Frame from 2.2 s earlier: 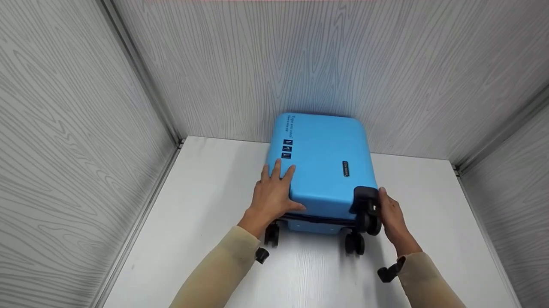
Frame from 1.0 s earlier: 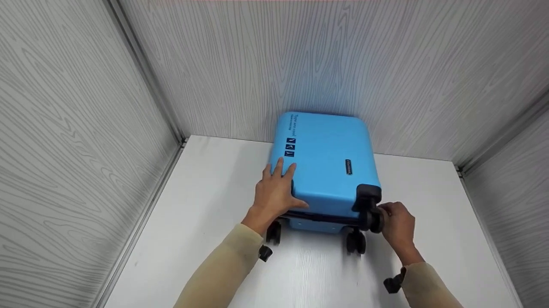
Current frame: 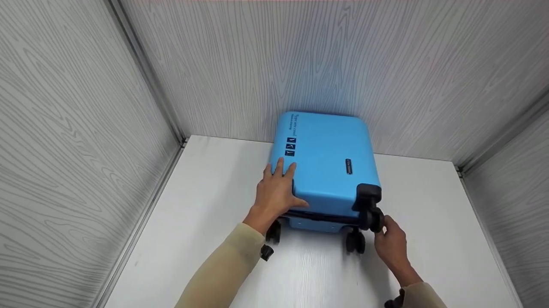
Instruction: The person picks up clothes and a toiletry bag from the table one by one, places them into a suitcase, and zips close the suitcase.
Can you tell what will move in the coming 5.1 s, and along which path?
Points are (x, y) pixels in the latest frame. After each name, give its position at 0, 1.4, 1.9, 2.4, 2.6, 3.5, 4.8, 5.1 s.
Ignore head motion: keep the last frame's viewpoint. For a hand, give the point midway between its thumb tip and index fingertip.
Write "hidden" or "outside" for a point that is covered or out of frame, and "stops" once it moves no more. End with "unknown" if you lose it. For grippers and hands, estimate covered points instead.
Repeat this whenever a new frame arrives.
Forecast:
right hand: (371, 221) (341, 223) (336, 223) (328, 222) (323, 221) (303, 219) stops

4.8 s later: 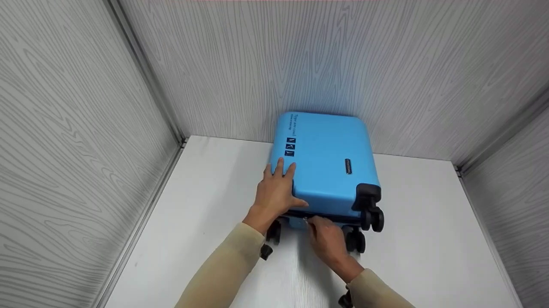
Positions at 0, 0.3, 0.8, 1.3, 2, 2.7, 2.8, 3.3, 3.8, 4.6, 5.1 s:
left hand: (298, 179) (298, 179) (298, 179) (298, 179) (297, 179) (300, 187) (302, 192) (304, 218) (302, 220) (299, 218) (292, 218)
right hand: (304, 219) (305, 219) (320, 202) (345, 174) (340, 183) stops

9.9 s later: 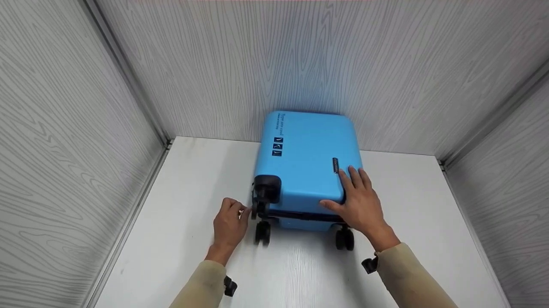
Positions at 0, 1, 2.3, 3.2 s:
left hand: (245, 206) (243, 201) (244, 186) unknown

